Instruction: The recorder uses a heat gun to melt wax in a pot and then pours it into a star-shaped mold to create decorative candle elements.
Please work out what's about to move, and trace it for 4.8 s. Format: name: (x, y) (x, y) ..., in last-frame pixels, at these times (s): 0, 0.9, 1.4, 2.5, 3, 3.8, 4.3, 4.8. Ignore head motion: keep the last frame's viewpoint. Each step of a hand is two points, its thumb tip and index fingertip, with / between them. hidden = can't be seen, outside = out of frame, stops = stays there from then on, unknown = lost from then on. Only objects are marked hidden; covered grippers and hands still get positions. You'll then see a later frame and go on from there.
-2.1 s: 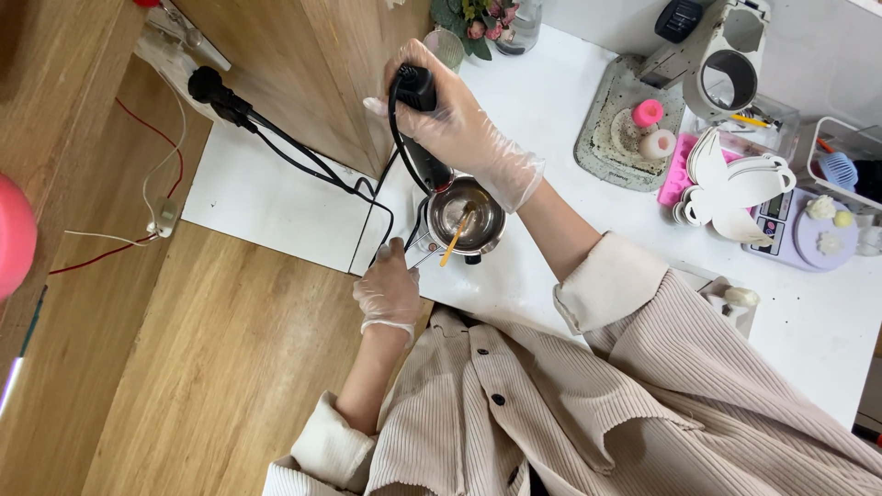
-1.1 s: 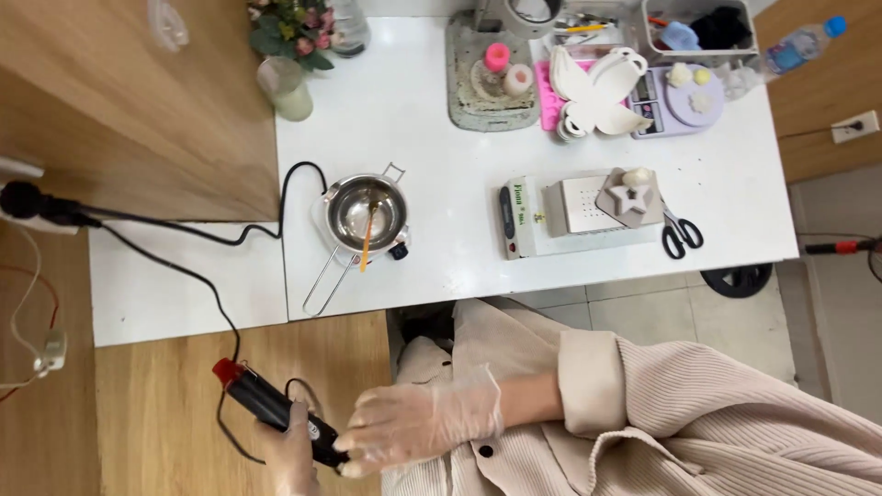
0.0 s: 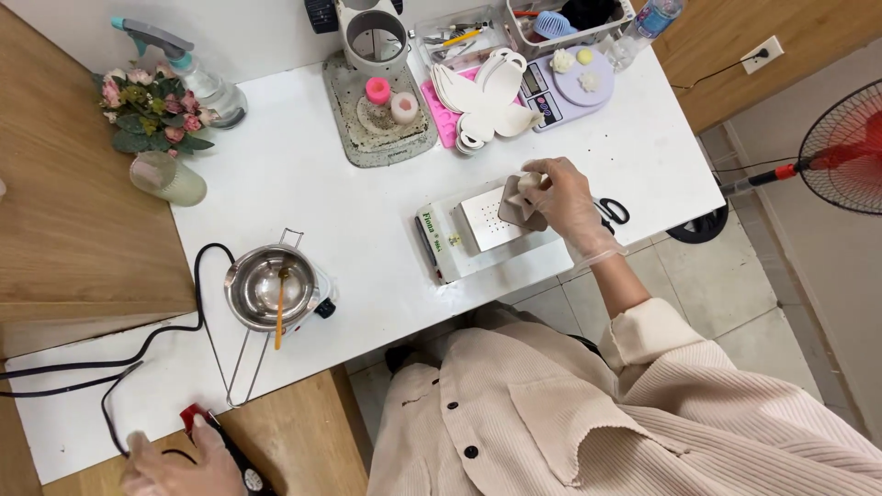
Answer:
steel melting pot with wire handle: (271, 287) (281, 284) (392, 219) (516, 137) (506, 143) (283, 283) (275, 279) (272, 278)
long gold spoon: (280, 309) (280, 309) (280, 309) (533, 148) (533, 164) (573, 171) (570, 171) (563, 172)
small white wax rose: (529, 182) (491, 201) (494, 211) hidden hidden (491, 207) stops
right hand: (521, 192)/(525, 167) (491, 214)/(485, 194) (499, 230)/(487, 197) (597, 114)/(578, 124) (590, 123)/(570, 137) (621, 143)/(602, 156) stops

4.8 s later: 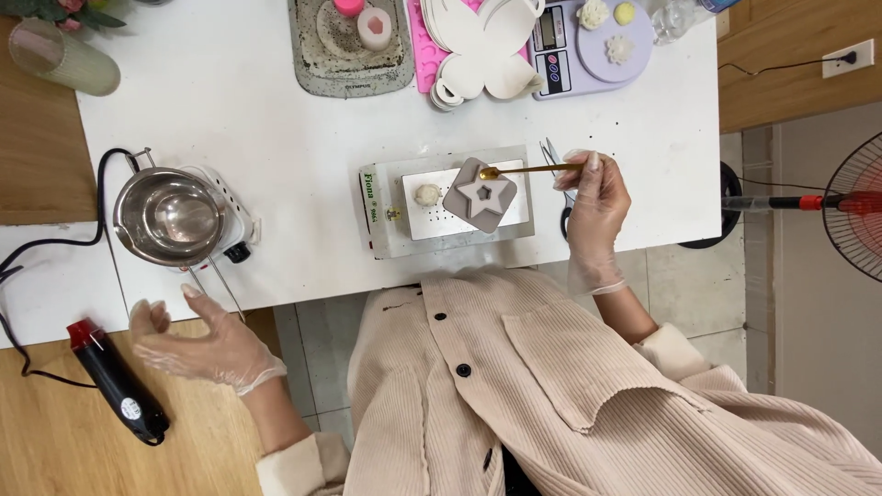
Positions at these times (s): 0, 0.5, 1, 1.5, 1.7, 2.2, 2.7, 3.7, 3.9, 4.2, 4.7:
long gold spoon: (532, 169) (525, 165) (531, 168) (527, 168) (532, 157) (564, 149) stops
small white wax rose: (427, 196) (427, 196) (426, 194) (424, 183) (440, 178) (469, 165) (478, 168) stops
left hand: (195, 279)/(161, 297) (435, 216)/(408, 168) (432, 210)/(428, 178) (434, 194)/(420, 162) (448, 190)/(434, 160) (474, 177)/(471, 146) (480, 181)/(484, 152) (483, 186)/(486, 156) stops
right hand: (593, 158)/(570, 163) (584, 157)/(564, 159) (578, 162)/(562, 164) (572, 162)/(558, 164) (584, 156)/(567, 157) (634, 147)/(610, 149) stops

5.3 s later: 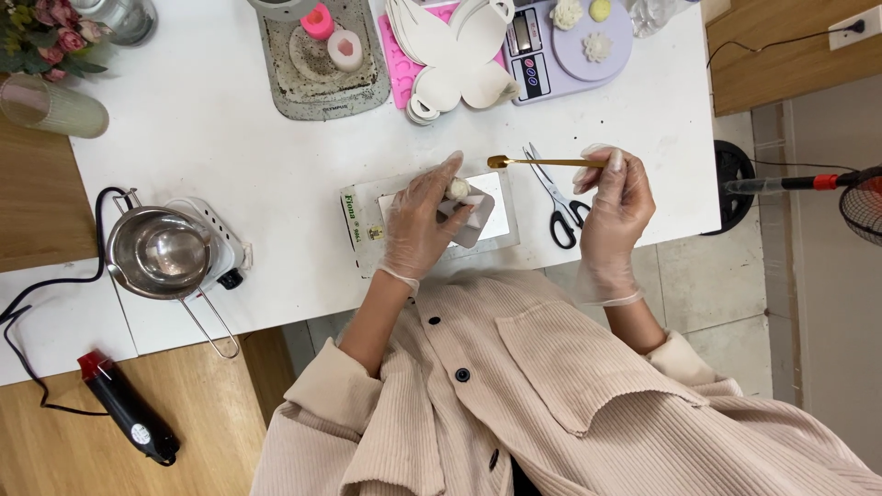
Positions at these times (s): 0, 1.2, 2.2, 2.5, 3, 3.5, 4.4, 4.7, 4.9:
long gold spoon: (544, 161) (179, 232) (190, 240) stops
left hand: (473, 210)/(458, 155) (431, 243)/(391, 193) (458, 240)/(425, 195) (464, 224)/(432, 177) (476, 232)/(429, 176) (473, 200)/(439, 165) (466, 230)/(442, 186) stops
right hand: (615, 158)/(591, 160) (185, 226)/(176, 229) (461, 222)/(475, 165) (456, 216)/(467, 162) (458, 216)/(463, 172) stops

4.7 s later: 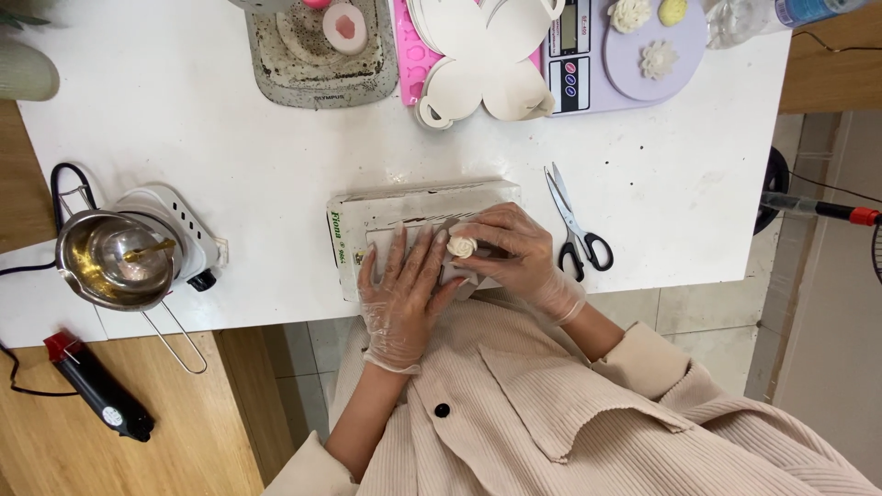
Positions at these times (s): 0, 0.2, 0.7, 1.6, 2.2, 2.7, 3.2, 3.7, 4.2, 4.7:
small white wax rose: (462, 247) (462, 243) (463, 242) (463, 243) (465, 243) (467, 248) (468, 246) (473, 242) (524, 219) (516, 240)
left hand: (461, 282)/(440, 235) (462, 282)/(441, 235) (464, 284)/(442, 241) (465, 291)/(438, 245) (468, 293)/(439, 245) (467, 300)/(435, 249) (468, 298)/(433, 245) (465, 296)/(431, 244) (461, 294)/(433, 246) (397, 320)/(358, 280)
right hand: (457, 262)/(460, 230) (457, 262)/(462, 230) (458, 261)/(461, 229) (457, 269)/(459, 233) (457, 277)/(459, 234) (464, 284)/(466, 237) (460, 280)/(455, 238) (458, 273)/(455, 239) (525, 234)/(510, 209) (526, 257)/(498, 233)

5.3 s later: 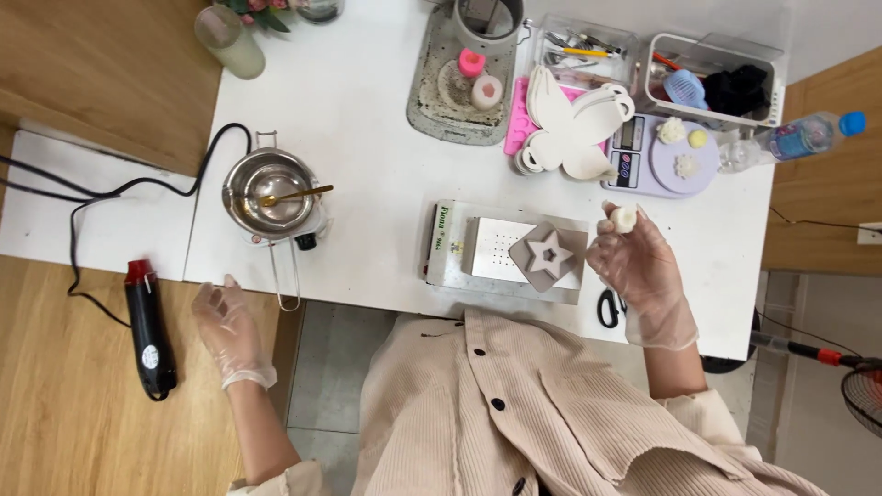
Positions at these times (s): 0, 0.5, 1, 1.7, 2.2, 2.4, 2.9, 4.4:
small white wax rose: (623, 219) (600, 244) (558, 260) (362, 284) (242, 296) (225, 282) (205, 248) (236, 352)
left hand: (232, 278)/(207, 283) (446, 261)/(419, 218) (571, 276)/(567, 231) (373, 288)/(361, 260) (228, 299)/(251, 288) (200, 282)/(236, 275) (172, 234)/(224, 245) (183, 343)/(248, 325)
right hand: (639, 216)/(611, 208) (623, 236)/(585, 231) (578, 254)/(533, 252) (496, 276)/(467, 293) (423, 283)/(403, 289) (375, 272)/(360, 276) (372, 252)/(360, 253) (567, 59)/(565, 54)

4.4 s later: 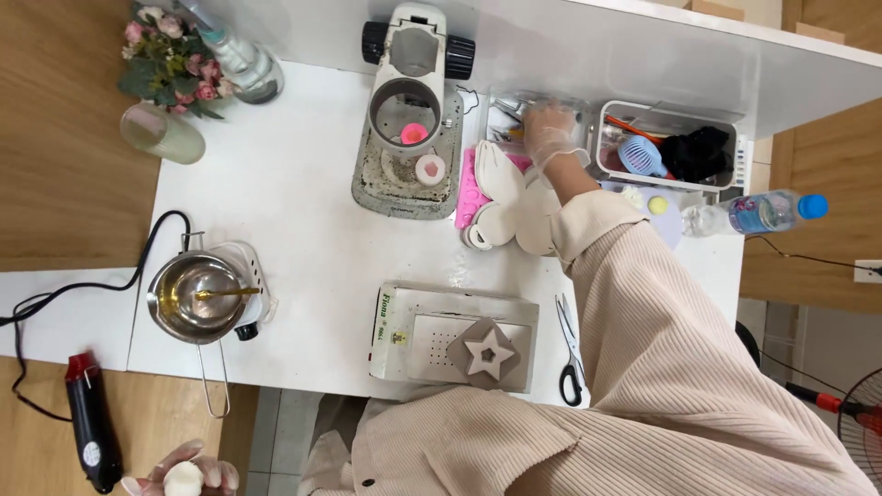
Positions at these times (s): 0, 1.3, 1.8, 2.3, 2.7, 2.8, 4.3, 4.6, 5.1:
small white wax rose: (183, 479) (182, 376) (176, 350) (177, 347) (170, 345) (171, 344) (197, 332) (172, 332) (187, 329)
small metal blade: hidden (319, 369) (191, 370) (209, 354) (215, 351) (217, 350) (222, 334) (211, 330) (214, 334)
left hand: (124, 479)/(197, 447) (145, 370)/(197, 357) (141, 346)/(194, 340) (135, 346)/(193, 333) (128, 344)/(186, 329) (131, 344)/(188, 329) (160, 322)/(207, 321) (137, 320)/(192, 325) (152, 327)/(202, 319)
right hand: (533, 128)/(532, 121) (336, 380)/(333, 360) (207, 390)/(221, 385) (215, 368)/(227, 378) (225, 363)/(228, 374) (227, 361)/(231, 372) (225, 344)/(234, 357) (222, 346)/(234, 373) (218, 346)/(231, 361)

